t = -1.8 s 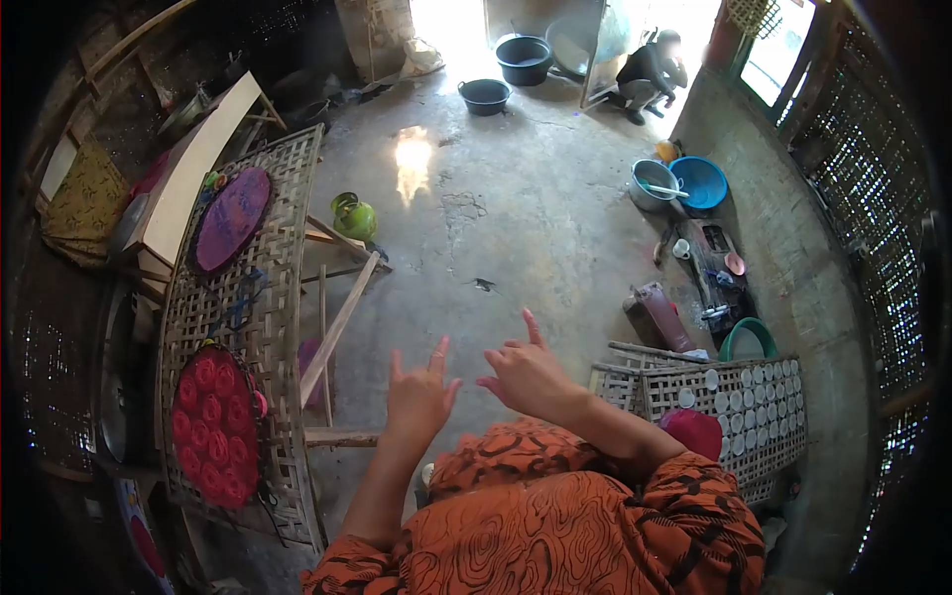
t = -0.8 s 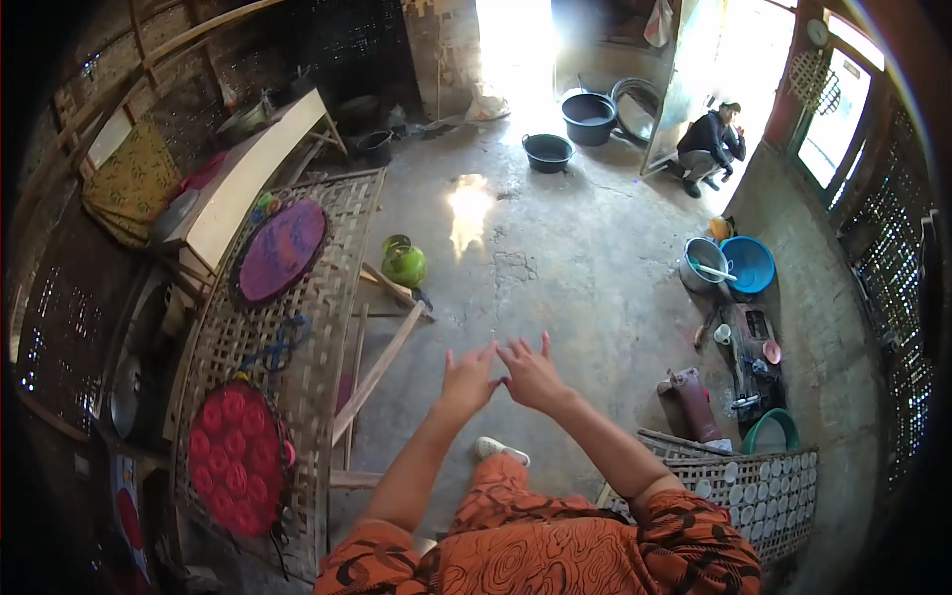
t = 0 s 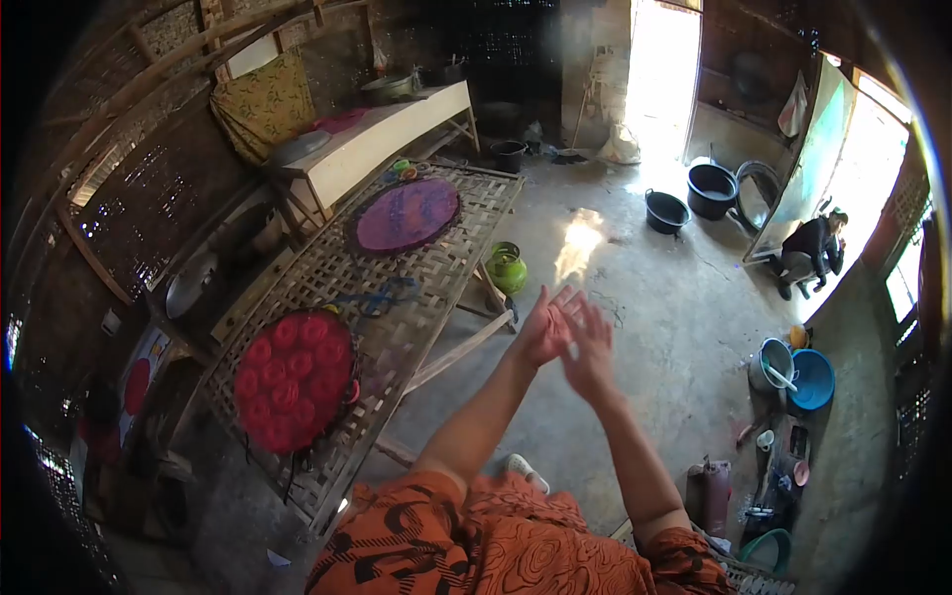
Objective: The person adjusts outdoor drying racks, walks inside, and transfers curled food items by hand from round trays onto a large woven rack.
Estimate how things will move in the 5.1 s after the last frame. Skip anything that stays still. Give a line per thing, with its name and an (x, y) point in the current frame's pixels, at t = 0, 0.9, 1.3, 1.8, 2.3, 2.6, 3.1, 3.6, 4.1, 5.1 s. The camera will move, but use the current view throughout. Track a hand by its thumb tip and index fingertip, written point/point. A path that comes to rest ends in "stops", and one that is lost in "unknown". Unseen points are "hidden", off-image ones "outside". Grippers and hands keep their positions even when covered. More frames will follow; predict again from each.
round tray of red curled crackers: (295, 381) (295, 381) (295, 381) (295, 381) (289, 382) (288, 383) (215, 352) (206, 341) (236, 263) (300, 269)
small yellow mold: hidden hidden hidden hidden hidden (308, 313) (308, 313) (308, 313) (308, 313) (320, 373)
left hand: (546, 290)/(572, 288) (276, 465)/(267, 449) (237, 528)/(234, 516) (202, 504)/(201, 496) (221, 387)/(224, 377) (236, 365)/(242, 364) (165, 320)/(179, 322) (165, 330)/(180, 330) (208, 272)/(227, 266) (211, 337)/(217, 330)
right hand: (562, 350)/(568, 316) (508, 522)/(511, 516) (319, 457)/(320, 443) (345, 394)/(358, 396) (315, 406)/(328, 404) (295, 401)/(304, 400) (237, 355)/(249, 338) (241, 311)/(247, 313) (304, 375)/(314, 364) (299, 360)/(315, 354)

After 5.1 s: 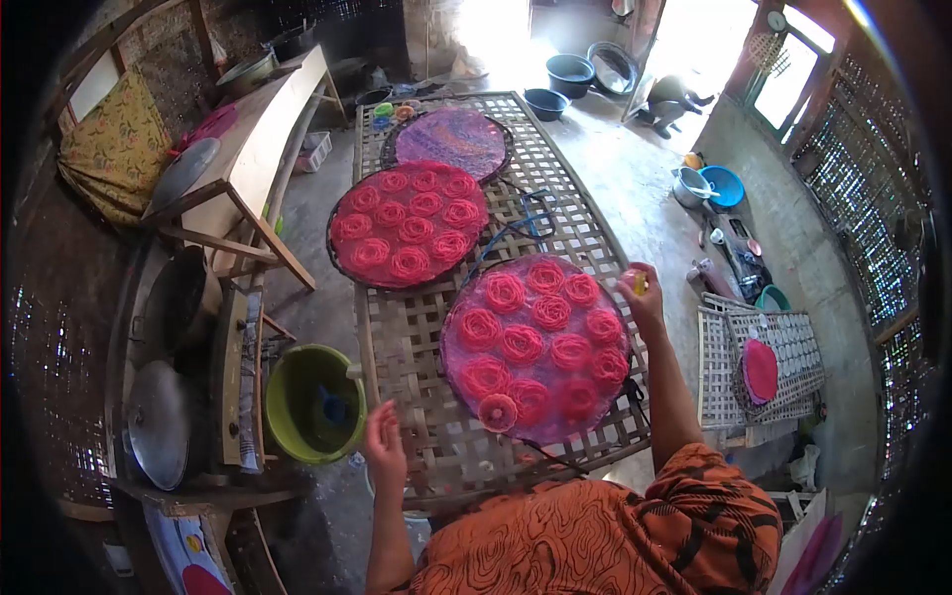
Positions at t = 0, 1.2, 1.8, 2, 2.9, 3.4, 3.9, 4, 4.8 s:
small yellow mold: (638, 281) (765, 523) outside hidden hidden hidden hidden hidden hidden
small pink mold: (498, 412) (739, 514) outside hidden hidden hidden hidden hidden hidden
pink curled cracker: (608, 366) hidden hidden hidden (606, 365) (624, 337) (682, 399) (684, 399) (678, 410)
pink curled cracker: (577, 397) hidden hidden hidden (586, 400) (588, 394) (612, 412) (627, 423) (664, 403)
left hand: (393, 421)/(386, 404) (572, 463)/(581, 441) (565, 429)/(550, 414) (496, 422)/(480, 413) (602, 428)/(598, 414) (592, 400)/(585, 396) (602, 420)/(595, 410) (619, 424)/(611, 419) (663, 394)/(657, 393)
right hand: (602, 295)/(612, 274) (768, 520)/(764, 523) outside outside (617, 391)/(618, 377) (647, 330)/(643, 330) (698, 387)/(689, 387) (699, 389)/(690, 391) (698, 381)/(684, 369)

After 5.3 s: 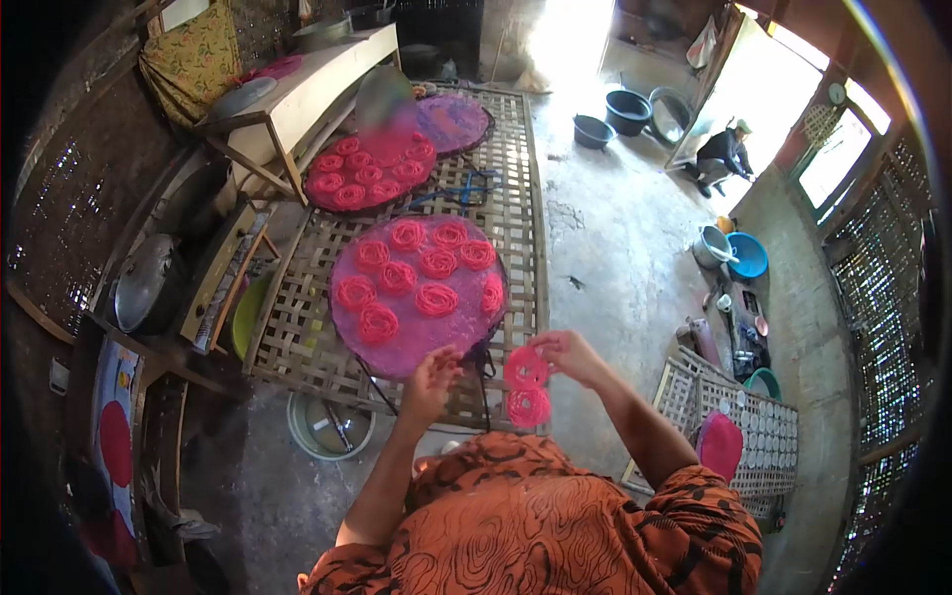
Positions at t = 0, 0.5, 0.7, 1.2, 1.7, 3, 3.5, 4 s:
pink curled cracker: (492, 293) (492, 293) (493, 297) (534, 324) (528, 341) stops
pink curled cracker: (436, 299) (436, 299) (436, 299) (439, 298) (468, 277) (528, 309) stops
pink curled cracker: (476, 254) (476, 254) (476, 254) (476, 254) (476, 254) (510, 230) (526, 280) (526, 280)
pink curled cracker: (437, 262) (437, 262) (437, 262) (437, 262) (437, 262) (437, 262) (441, 260) (394, 232)
pink curled cracker: (449, 234) (449, 234) (449, 234) (449, 234) (449, 234) (449, 234) (449, 234) (416, 230)
left hand: (453, 366)/(452, 349) (408, 331)/(403, 329) (423, 315)/(417, 306) (440, 311)/(439, 299) (453, 255)/(457, 257) (430, 256)/(426, 248) (441, 271)/(442, 265) (377, 223)/(378, 223)
right hand: (541, 353)/(529, 348) (502, 279)/(500, 278) (493, 282)/(501, 281) (538, 310)/(532, 294) (512, 283)/(514, 260) (519, 217)/(511, 218) (497, 246)/(490, 239) (486, 194)/(482, 198)

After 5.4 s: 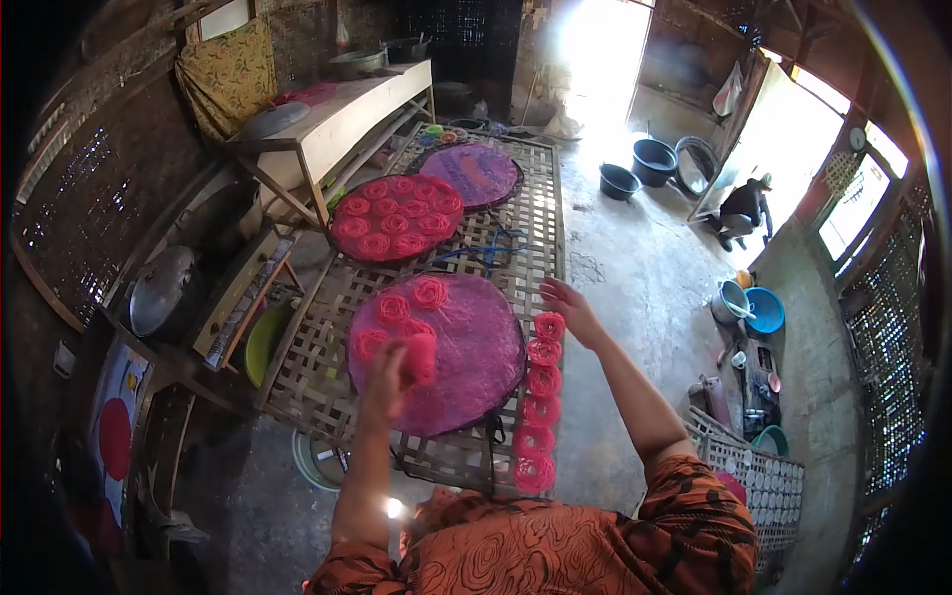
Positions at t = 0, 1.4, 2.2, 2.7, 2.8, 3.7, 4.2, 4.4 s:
pink curled cracker: (430, 292) (430, 292) (424, 292) (525, 253) (547, 256) (551, 268) stops
pink curled cracker: (370, 345) (370, 345) (364, 345) (306, 397) (307, 391) (547, 321) (552, 251) (550, 259)
pink curled cracker: (418, 358) (393, 382) (358, 362) (298, 408) (296, 402) (468, 324) (416, 342) (475, 303)
left hand: (401, 346)/(407, 340) (376, 406)/(371, 396) (342, 368)/(341, 365) (288, 405)/(279, 396) (291, 394)/(280, 386) (477, 317)/(476, 311) (432, 318)/(424, 311) (489, 270)/(485, 265)
right hand: (542, 305)/(535, 286) (515, 282)/(515, 276) (424, 308)/(425, 306) (526, 239)/(526, 236) (541, 245)/(542, 240) (557, 315)/(539, 315) (559, 243)/(549, 242) (552, 243)/(543, 238)

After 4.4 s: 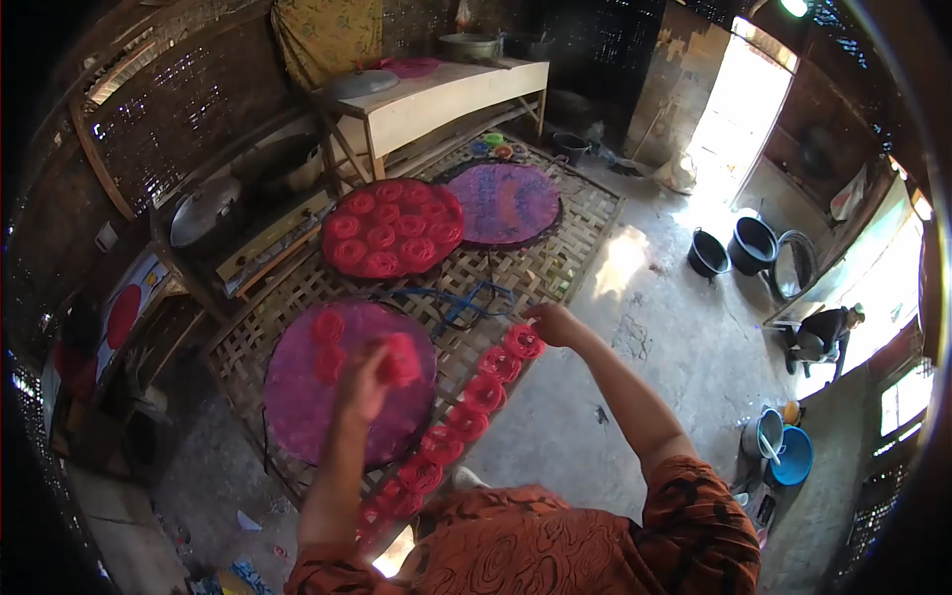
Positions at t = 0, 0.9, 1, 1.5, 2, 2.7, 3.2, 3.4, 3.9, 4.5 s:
round purple mesh sheet: (350, 384) (350, 384) (350, 384) (350, 384) (350, 384) (350, 384) (350, 384) (350, 384) (336, 390) (328, 397)
pink curled cracker: (397, 360) (526, 323) (539, 319) stops
pink curled cracker: (327, 324) (327, 324) (327, 324) (334, 290) (553, 289) (552, 299) stops
pink curled cracker: (330, 363) (330, 363) (330, 363) (335, 361) (346, 344) (566, 275) (562, 281) stops
left hand: (381, 344)/(383, 335) (307, 422)/(294, 409) (328, 403)/(315, 389) (324, 370)/(314, 367) (341, 333)/(333, 325) (442, 383)/(427, 355) (413, 394)/(402, 380) (373, 422)/(359, 409) (322, 482)/(309, 475) (331, 466)/(319, 454)
right hand: (527, 325)/(524, 314) (465, 285)/(457, 279) (389, 308)/(381, 303) (341, 283)/(332, 286) (555, 276)/(546, 273) (570, 267)/(559, 259) (479, 291)/(477, 287) (421, 327)/(425, 322) (361, 375)/(360, 364) (367, 409)/(359, 400)

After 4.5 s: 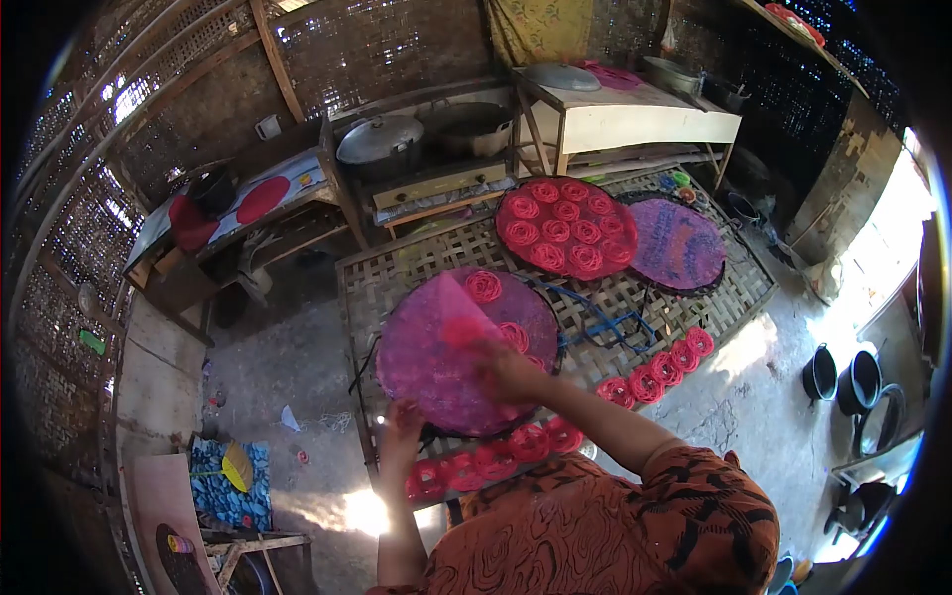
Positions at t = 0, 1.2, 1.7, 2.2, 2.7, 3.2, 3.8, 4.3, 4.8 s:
round purple mesh sheet: (446, 354) (459, 358) (462, 357) (441, 339) (329, 343) (638, 176) (678, 241) stops
pink curled cracker: hidden (581, 345) (714, 330) stops
left hand: (422, 417)/(416, 401) (511, 417)/(504, 390) (511, 399)/(510, 380) (444, 365)/(444, 360) (324, 453)/(301, 442) (369, 444)/(352, 429) (474, 394)/(460, 371) (495, 393)/(485, 375) (375, 428)/(366, 415)
right hand: (483, 382)/(480, 371) (599, 334)/(599, 325) (727, 325)/(725, 316) (484, 401)/(486, 346) (367, 330)/(341, 303) (689, 191)/(683, 182) (721, 243)/(718, 235) (606, 275)/(600, 263) (502, 337)/(507, 326)

